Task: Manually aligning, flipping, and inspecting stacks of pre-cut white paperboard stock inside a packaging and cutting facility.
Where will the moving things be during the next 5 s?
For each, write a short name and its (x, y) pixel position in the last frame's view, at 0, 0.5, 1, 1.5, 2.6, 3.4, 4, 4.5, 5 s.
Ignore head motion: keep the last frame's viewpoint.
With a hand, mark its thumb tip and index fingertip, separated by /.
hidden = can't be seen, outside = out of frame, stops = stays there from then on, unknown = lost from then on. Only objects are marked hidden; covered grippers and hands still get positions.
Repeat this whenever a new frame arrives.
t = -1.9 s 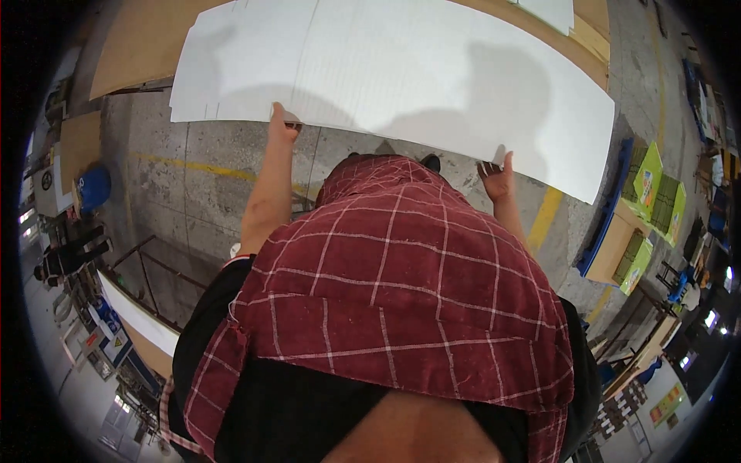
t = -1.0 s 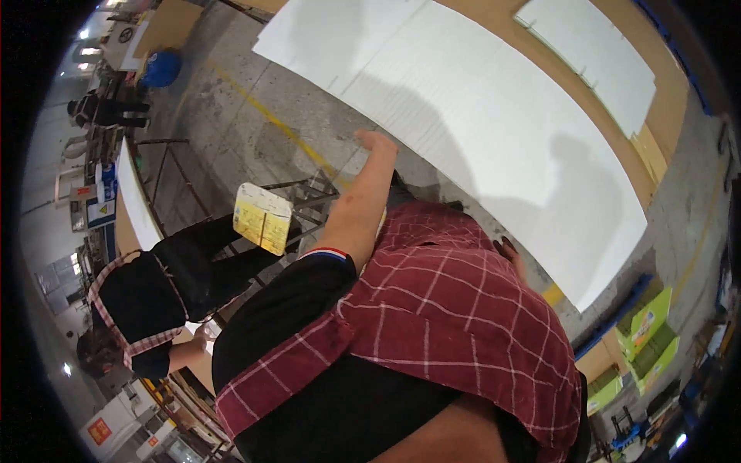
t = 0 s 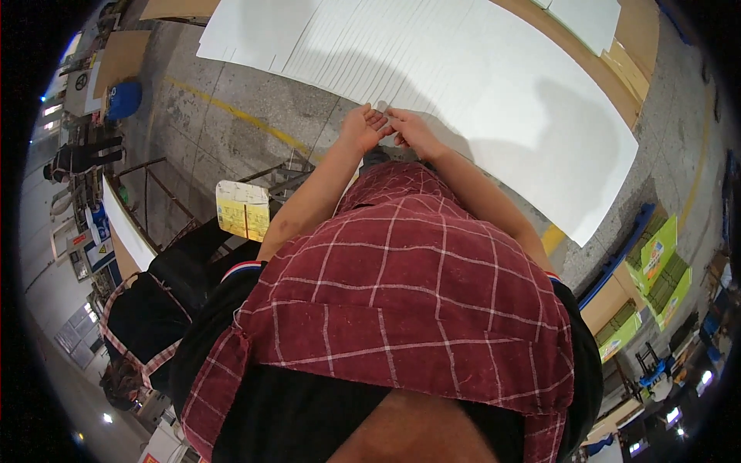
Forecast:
stack of long white paperboard sheets: (417, 58) (418, 52) (415, 50) (415, 50) (414, 45) (415, 43) (402, 62) (400, 63) (442, 71)
left hand: (366, 105)/(379, 109) (363, 102)/(374, 107) (362, 98)/(374, 105) (364, 95)/(375, 102) (365, 98)/(369, 104) (363, 96)/(366, 100) (328, 97)/(344, 112) (332, 100)/(355, 97) (357, 129)/(368, 143)
right hand: (390, 120)/(384, 114) (390, 106)/(383, 108) (388, 110)/(381, 107) (385, 113)/(377, 109) (388, 84)/(389, 99) (384, 85)/(387, 100) outside outside unknown

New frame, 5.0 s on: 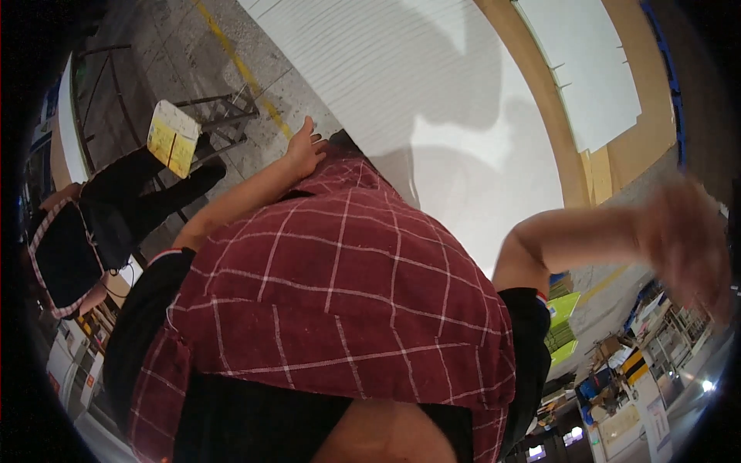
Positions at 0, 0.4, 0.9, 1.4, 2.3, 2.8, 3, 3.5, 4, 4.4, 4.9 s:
stack of long white paperboard sheets: (405, 87) (405, 87) (405, 87) (405, 87) (424, 82) (434, 77) (430, 72) (420, 59) (419, 56) (413, 54) (413, 54)
left hand: (308, 115)/(313, 128) (313, 129)/(313, 138) (312, 129)/(313, 137) (314, 124)/(312, 131) (375, 107)/(383, 120) (386, 121)/(389, 140) (376, 108)/(382, 114) (377, 114)/(377, 116) (377, 114)/(377, 115) (353, 109)/(356, 117) (372, 114)/(374, 121)
right hand: (701, 180)/(699, 181) outside outside/(485, 459) (516, 433)/(513, 432) (408, 156)/(406, 148) (415, 129)/(407, 127) (420, 130)/(411, 127) (422, 126)/(417, 136) (423, 127)/(417, 134) (435, 142)/(429, 145) (408, 132)/(417, 126)

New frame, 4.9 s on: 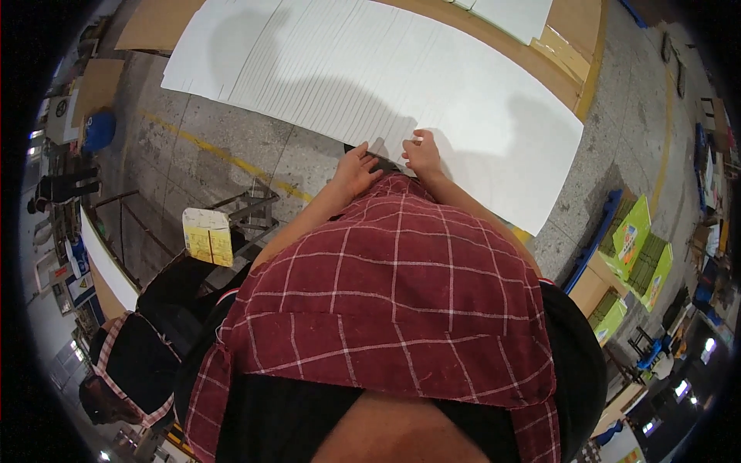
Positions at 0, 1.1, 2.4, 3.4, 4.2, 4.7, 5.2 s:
stack of long white paperboard sheets: (376, 75) (323, 74) (341, 57) (309, 70) (403, 98) stops
left hand: (366, 142)/(373, 149) (266, 112)/(290, 101) (224, 98)/(241, 99) (257, 97)/(262, 107) (334, 257)/(341, 262) (347, 274)/(351, 273) (357, 318)/(353, 314)
right hand: (405, 144)/(413, 137) (389, 116)/(381, 114) (411, 124)/(407, 135) (429, 133)/(428, 148) (348, 183)/(345, 178) (359, 253)/(365, 242) (312, 461)/outside

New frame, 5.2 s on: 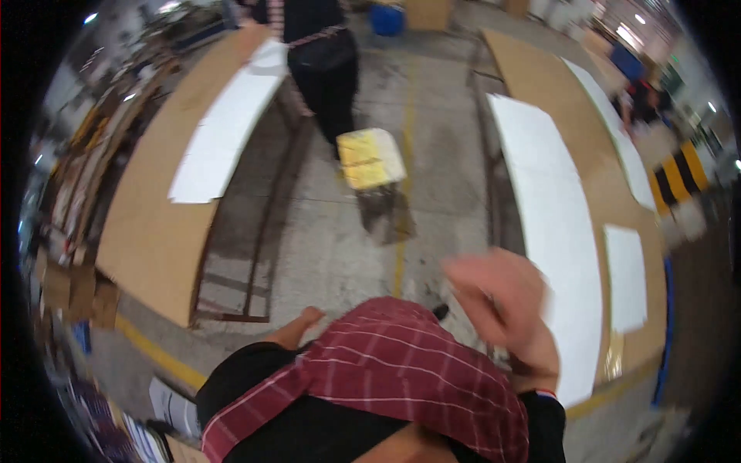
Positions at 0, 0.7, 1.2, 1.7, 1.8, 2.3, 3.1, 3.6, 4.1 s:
left hand: (318, 320)/(317, 315) (383, 347)/(380, 350) (357, 274)/(354, 281) (393, 273)/(387, 274) (395, 269)/(389, 269) (451, 216)/(450, 226) (492, 248)/(495, 261) (491, 255)/(489, 267) (497, 216)/(493, 226)
right hand: (471, 299)/(464, 290) (401, 269)/(395, 249) (457, 386)/(454, 386) (495, 366)/(494, 368) (496, 361)/(496, 362) (498, 357)/(493, 354) (476, 357)/(470, 357) (486, 360)/(480, 360) (528, 300)/(525, 303)

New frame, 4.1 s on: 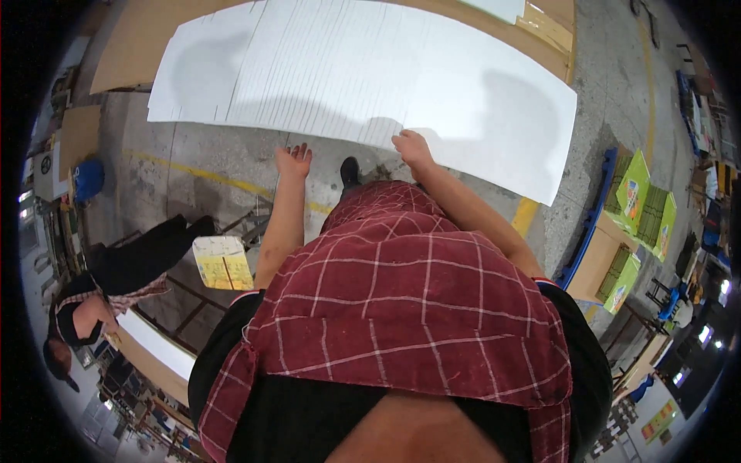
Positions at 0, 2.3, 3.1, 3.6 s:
stack of long white paperboard sheets: (365, 72) (360, 78) (376, 82) (337, 64)
left hand: (278, 147)/(292, 146) (221, 128)/(220, 120) (213, 115)/(221, 113) (231, 110)/(239, 108)
right hand: (395, 137)/(398, 137) (446, 148)/(435, 142) (441, 147)/(438, 144) (462, 161)/(459, 153)

